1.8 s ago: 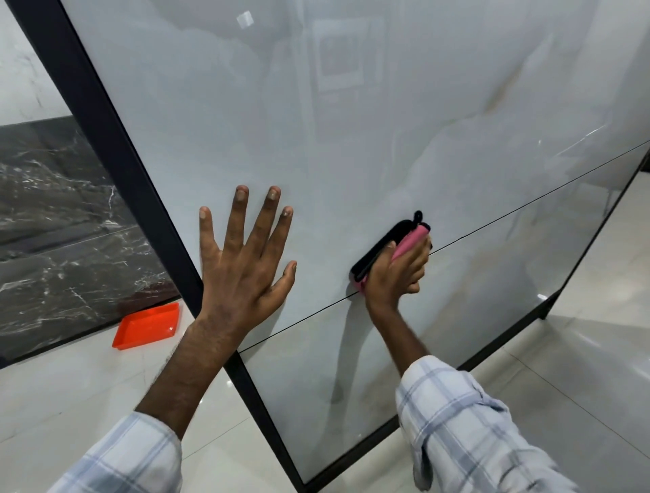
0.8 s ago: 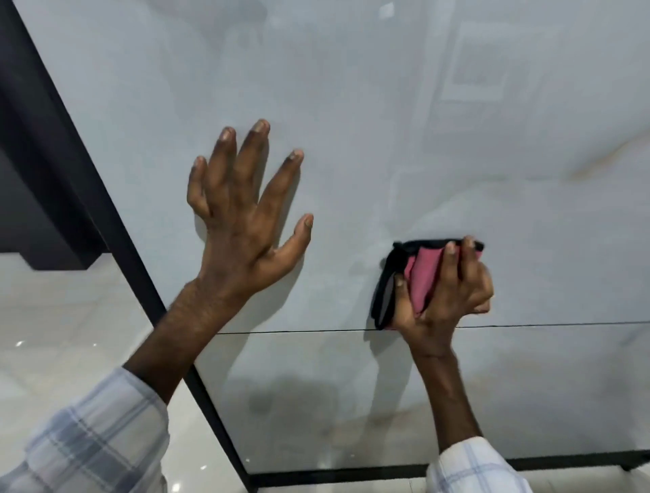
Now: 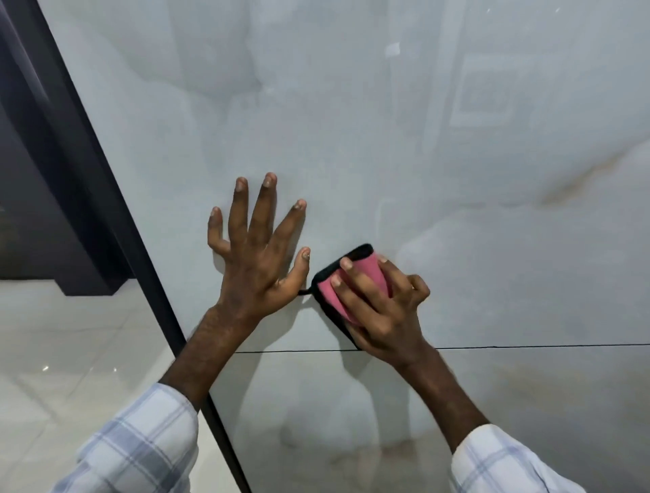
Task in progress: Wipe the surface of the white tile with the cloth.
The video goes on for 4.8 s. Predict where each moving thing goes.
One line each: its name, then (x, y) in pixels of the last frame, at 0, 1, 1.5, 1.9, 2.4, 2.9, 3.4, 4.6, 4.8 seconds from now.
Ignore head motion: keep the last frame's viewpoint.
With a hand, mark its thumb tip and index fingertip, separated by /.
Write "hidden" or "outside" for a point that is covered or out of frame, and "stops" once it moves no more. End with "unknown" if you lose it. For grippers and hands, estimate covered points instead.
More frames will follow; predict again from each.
pink and black cloth: (353, 293) (394, 168) (371, 111) (422, 2) outside outside outside hidden outside
left hand: (302, 239)/(295, 192) (301, 174)/(286, 111) (272, 32)/outside (280, 61)/outside outside outside outside outside outside
right hand: (355, 294)/(345, 265) (377, 176)/(390, 122) (368, 119)/(361, 50) (393, 12)/outside outside outside outside unknown

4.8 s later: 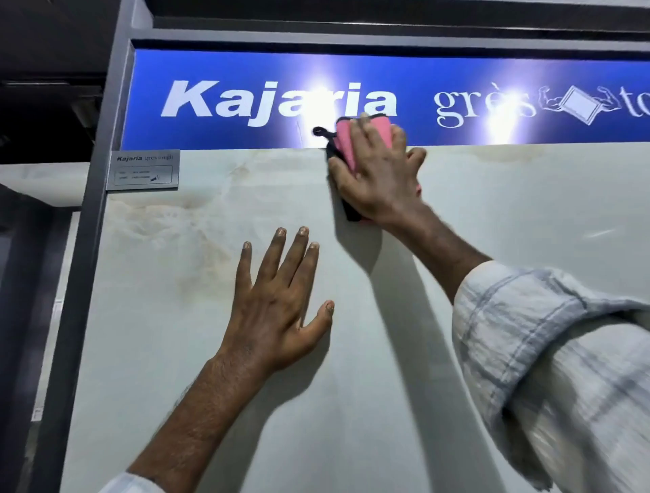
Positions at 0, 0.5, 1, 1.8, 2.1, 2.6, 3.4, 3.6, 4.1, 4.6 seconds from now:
pink and black cloth: (366, 165) (391, 170) (392, 208) (423, 248) (407, 350) (415, 465) outside outside outside outside
left hand: (322, 298)/(305, 244) (322, 299)/(305, 242) (323, 302)/(305, 246) (330, 403)/(315, 335) (329, 409)/(313, 342) outside/(306, 464) outside outside outside outside
right hand: (331, 166)/(349, 126) (363, 171)/(380, 129) (367, 227)/(375, 179) (400, 262)/(414, 217) (393, 365)/(385, 312) (412, 456)/(402, 400) outside outside outside outside

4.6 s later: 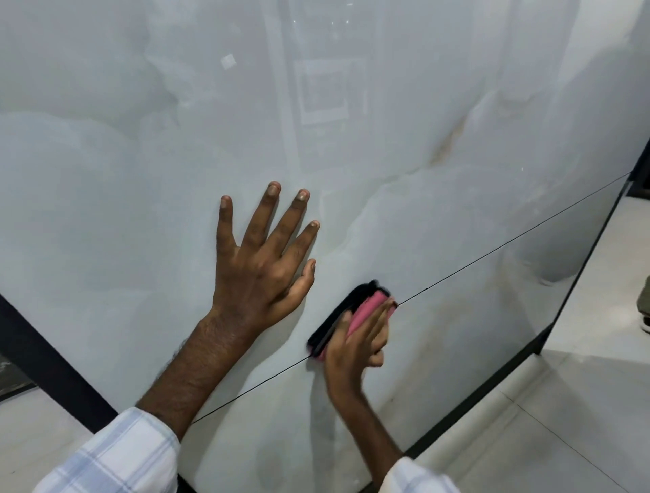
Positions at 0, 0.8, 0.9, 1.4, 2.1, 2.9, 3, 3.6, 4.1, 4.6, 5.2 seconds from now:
pink and black cloth: (351, 319) (426, 261) (411, 264) (436, 217) (411, 234) (464, 62) (455, 85) (430, 121) (427, 57) outside outside
left hand: (304, 251)/(305, 217) (304, 244)/(304, 223) (316, 243)/(312, 219) (362, 208)/(345, 164) (351, 166)/(337, 108) (357, 127)/(343, 63) (357, 126)/(343, 62) (354, 54)/outside (359, 1)/outside outside outside
right hand: (346, 313)/(382, 300) (418, 253)/(448, 238) (398, 264)/(428, 241) (421, 235)/(431, 199) (414, 238)/(400, 217) (452, 64)/(483, 5) (434, 111)/(450, 56) (419, 130)/(421, 79) (419, 75)/(420, 7) outside outside

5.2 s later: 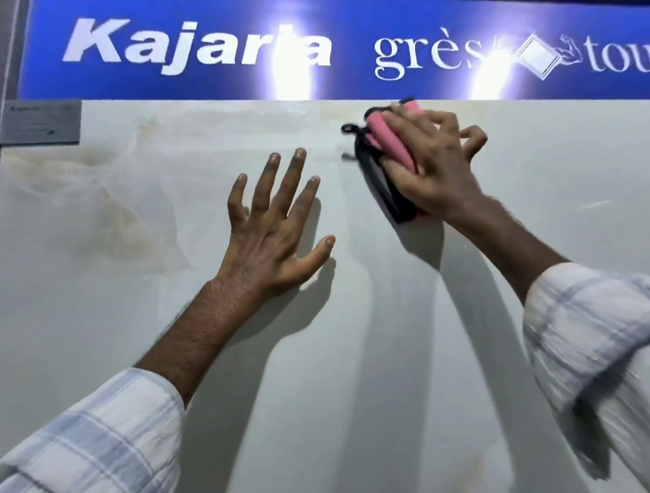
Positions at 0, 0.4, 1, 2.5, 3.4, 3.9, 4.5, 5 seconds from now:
pink and black cloth: (397, 156) (380, 123) (372, 168) (439, 148) (429, 221) (446, 209) (443, 211) (455, 238)
left hand: (325, 236)/(307, 179) (332, 234)/(310, 177) (329, 241)/(311, 185) (370, 251)/(348, 196) (362, 323)/(342, 269) (362, 328)/(342, 272) (360, 329)/(340, 273) (362, 354)/(343, 296)
right hand: (392, 154)/(393, 110) (357, 121)/(364, 78) (371, 177)/(364, 129) (436, 159)/(425, 110) (432, 232)/(420, 182) (445, 230)/(422, 172) (422, 226)/(426, 177) (438, 259)/(446, 213)

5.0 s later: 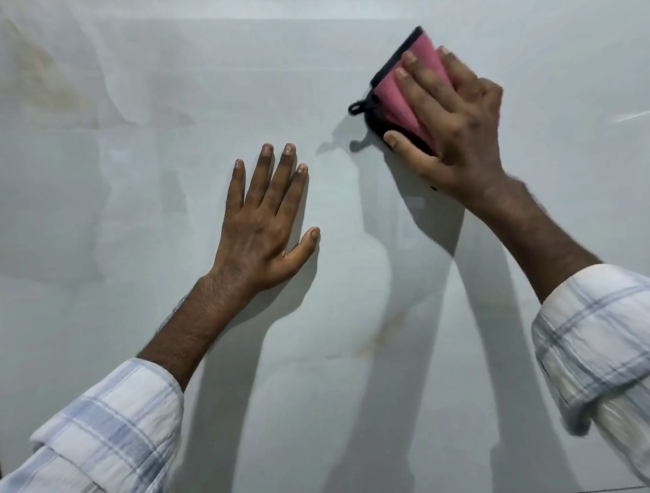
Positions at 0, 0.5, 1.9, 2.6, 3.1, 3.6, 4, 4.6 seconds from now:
pink and black cloth: (415, 102) (412, 164) (365, 376) (380, 399) (338, 466) (339, 489) (430, 478) (424, 488)
left hand: (310, 224)/(292, 165) (303, 288)/(288, 234) (298, 355)/(288, 302) (301, 375)/(289, 325) (303, 385)/(297, 337) (303, 390)/(303, 344) (302, 402)/(308, 362) (303, 398)/(309, 364)
right hand: (394, 126)/(411, 71) (392, 186)/(411, 142) (376, 385)/(349, 356) (397, 409)/(391, 360) (346, 492)/(334, 442) outside/(361, 463) (405, 476)/(449, 479) (404, 484)/(448, 482)

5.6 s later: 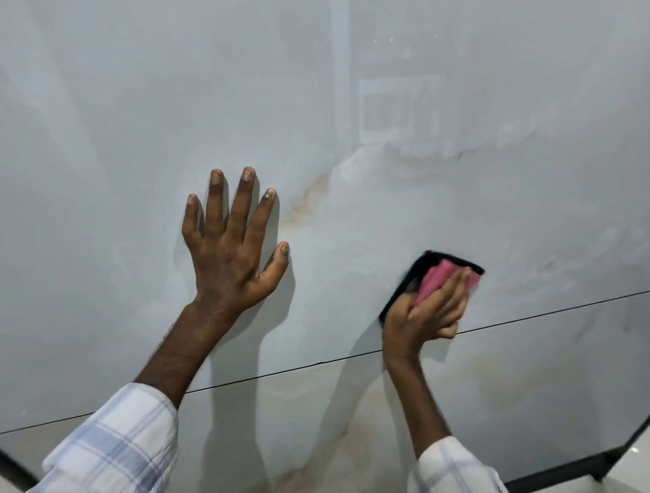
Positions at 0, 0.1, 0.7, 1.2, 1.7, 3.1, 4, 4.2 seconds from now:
pink and black cloth: (432, 287) (360, 295) (369, 238) (373, 186) (397, 85) outside outside outside
left hand: (276, 235)/(260, 184) (275, 234)/(259, 184) (288, 228)/(276, 177) (286, 150)/(264, 76) (287, 153)/(267, 80) outside outside outside
right hand: (394, 302)/(434, 268) (355, 324)/(362, 274) (375, 262)/(361, 212) (384, 192)/(364, 140) (405, 122)/(384, 56) outside outside outside

